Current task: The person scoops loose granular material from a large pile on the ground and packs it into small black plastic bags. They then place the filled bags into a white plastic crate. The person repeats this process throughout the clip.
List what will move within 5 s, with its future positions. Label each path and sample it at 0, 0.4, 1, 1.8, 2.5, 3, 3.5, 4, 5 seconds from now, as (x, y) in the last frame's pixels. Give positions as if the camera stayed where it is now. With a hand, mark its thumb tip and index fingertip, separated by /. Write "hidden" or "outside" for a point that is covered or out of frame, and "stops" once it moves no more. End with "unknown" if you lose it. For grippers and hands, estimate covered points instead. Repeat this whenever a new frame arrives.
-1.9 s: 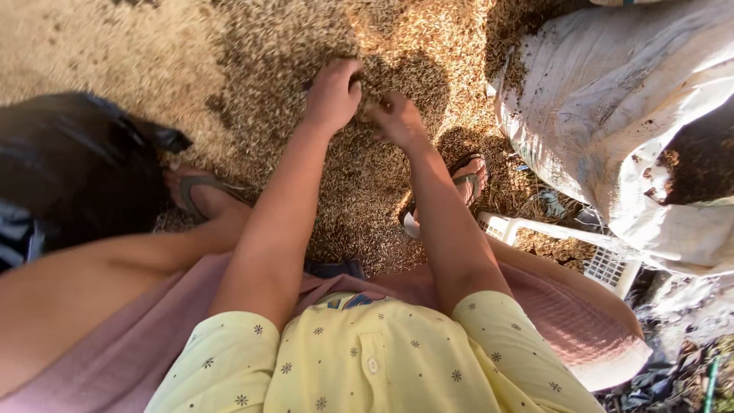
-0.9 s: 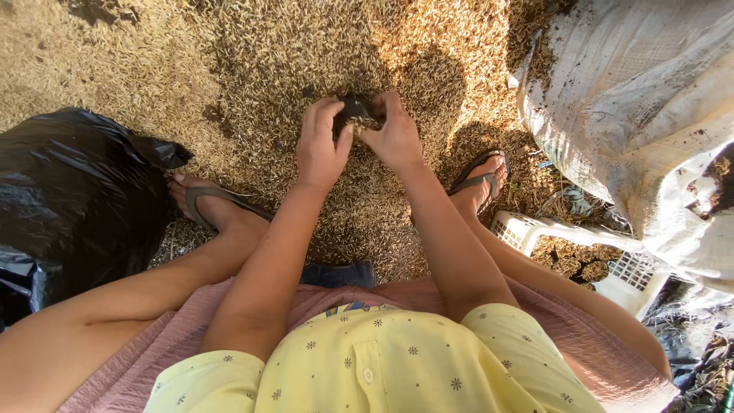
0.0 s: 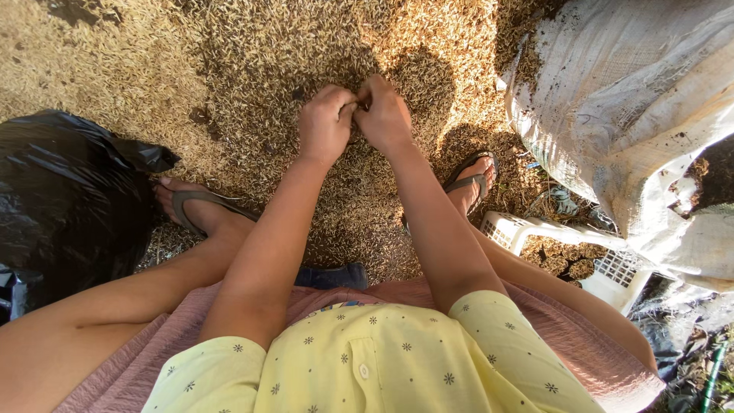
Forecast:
small black plastic bag: (357, 109) (336, 98) (319, 98) (321, 96) (336, 104) (337, 107) (334, 99) (338, 102) hidden
left hand: (352, 100)/(353, 101) (335, 99)/(333, 94) (318, 98)/(317, 103) (313, 102)/(312, 94) (328, 117)/(319, 131) (328, 115)/(318, 131) (328, 106)/(316, 94) (332, 108)/(314, 92) outside
right hand: (357, 111)/(365, 97) (389, 79)/(400, 48) (366, 102)/(368, 78) (328, 108)/(324, 107) (352, 109)/(362, 94) (346, 121)/(356, 97) (342, 103)/(352, 88) (337, 110)/(349, 85) (679, 205)/(660, 197)

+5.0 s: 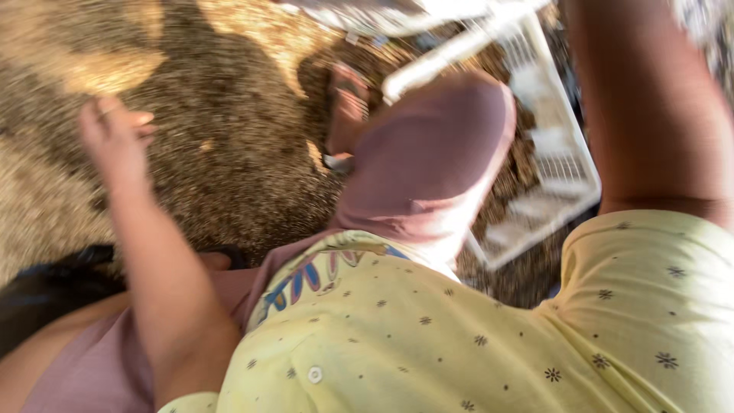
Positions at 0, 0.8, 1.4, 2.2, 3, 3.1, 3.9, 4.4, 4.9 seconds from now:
small black plastic bag: hidden (503, 92) (486, 103) (476, 97) hidden hidden hidden hidden hidden
small black plastic bag: hidden hidden hidden hidden hidden hidden (245, 213) (255, 224) (227, 191)
left hand: (104, 96)/(102, 97) (97, 209)/(96, 209) (114, 215)/(110, 220) (143, 228)/(140, 234) (242, 192)/(217, 181) (235, 205)/(223, 202) (245, 215)/(244, 214) (264, 250)/(260, 252) (201, 201)/(204, 190)
right hand: outside (506, 102)/(502, 102) (492, 111)/(486, 118) (471, 93)/(488, 107) (506, 24)/(509, 21) (434, 91)/(434, 70) (290, 223)/(240, 207) (296, 243)/(279, 232) (259, 177)/(250, 170)

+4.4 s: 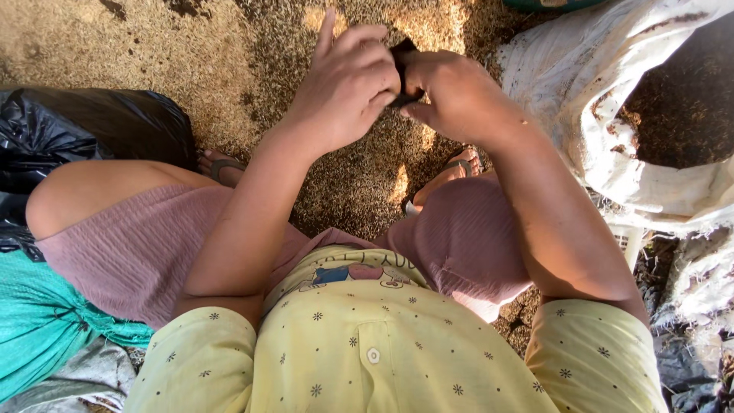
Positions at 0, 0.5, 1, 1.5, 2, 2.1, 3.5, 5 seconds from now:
small black plastic bag: (403, 72) (355, 71) (328, 32) (327, 16) outside (298, 4) (312, 13) (372, 44)
left hand: (388, 96)/(387, 93) (332, 62)/(342, 56) (315, 36)/(316, 30) (309, 19)/(312, 14) (273, 10)/outside (275, 13)/(277, 2) (297, 21)/(299, 11) (366, 61)/(365, 38)
right hand: (406, 118)/(406, 96) (396, 74)/(394, 65) outside (362, 35)/(373, 9) (316, 135)/(289, 126) (313, 117)/(293, 105) (349, 71)/(367, 26) (381, 46)/(376, 37)

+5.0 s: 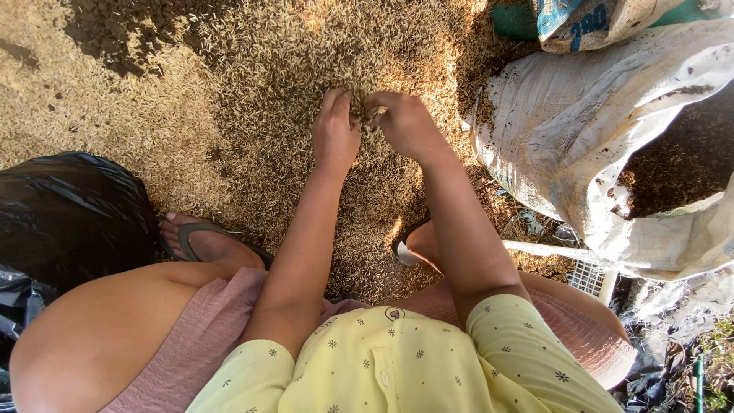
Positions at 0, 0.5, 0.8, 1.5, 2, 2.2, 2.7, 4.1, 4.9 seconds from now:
small black plastic bag: (361, 109) (358, 118) (356, 115) (356, 118) (347, 117) (349, 112) (352, 116) (358, 130) (350, 134)
left hand: (351, 122)/(350, 96) (346, 121)/(350, 103) (346, 121)/(348, 107) (343, 128)/(341, 105) (319, 102)/(321, 94) (338, 107)/(329, 119) (363, 133)/(359, 146) (345, 128)/(345, 124) (339, 122)/(338, 122)
right hand: (377, 120)/(369, 107) (398, 66)/(404, 31) (394, 115)/(401, 90) (372, 116)/(362, 106) (368, 112)/(371, 100) (366, 120)/(370, 104) (376, 132)/(361, 134) (376, 132)/(376, 123) (358, 141)/(355, 137)

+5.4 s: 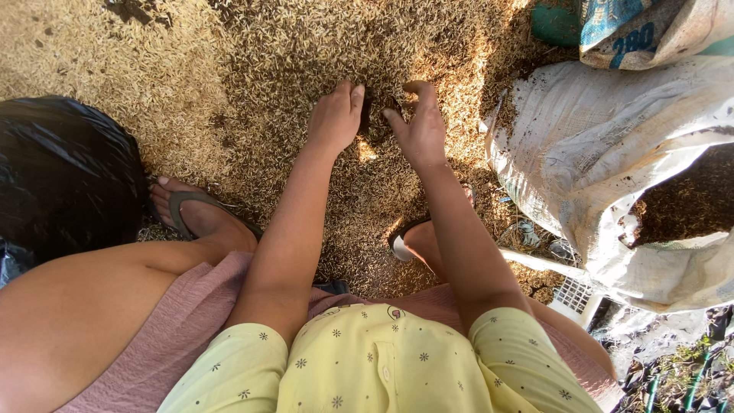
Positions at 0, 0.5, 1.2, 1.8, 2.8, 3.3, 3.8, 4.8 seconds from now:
left hand: (362, 87)/(353, 101) (373, 96)/(365, 81) (372, 127)/(370, 137) (379, 107)/(371, 97) (386, 132)/(385, 129) (371, 102)/(366, 95) (373, 115)/(367, 83) (379, 94)/(377, 94)
right hand: (386, 108)/(400, 86) (400, 124)/(395, 102) (398, 119)/(384, 115) (414, 115)/(436, 95) (395, 114)/(389, 108) (402, 88)/(404, 82) (385, 123)/(402, 98) (421, 100)/(430, 77)

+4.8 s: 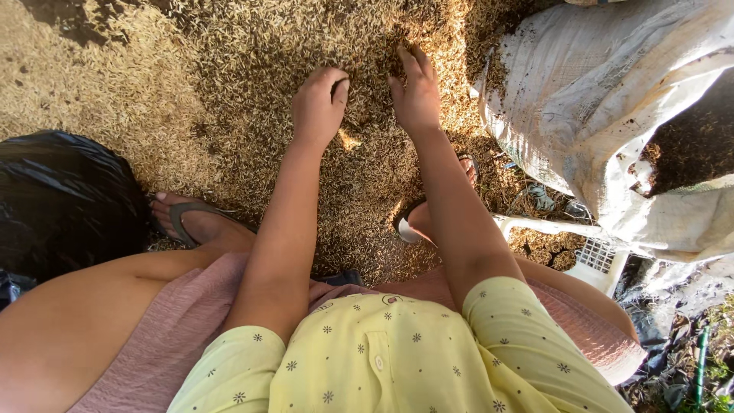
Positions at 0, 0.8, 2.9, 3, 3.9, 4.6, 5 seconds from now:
small black plastic bag: (352, 94) (349, 99) hidden hidden (515, 213) (488, 230) (536, 244)
left hand: (348, 83)/(346, 84) (336, 93)/(338, 83) (363, 85)/(347, 25) (363, 128)/(346, 72) (411, 255)/(390, 220) (431, 263)/(404, 221) (517, 286)/(488, 234)
right hand: (393, 82)/(399, 57) (356, 107)/(350, 99) unknown

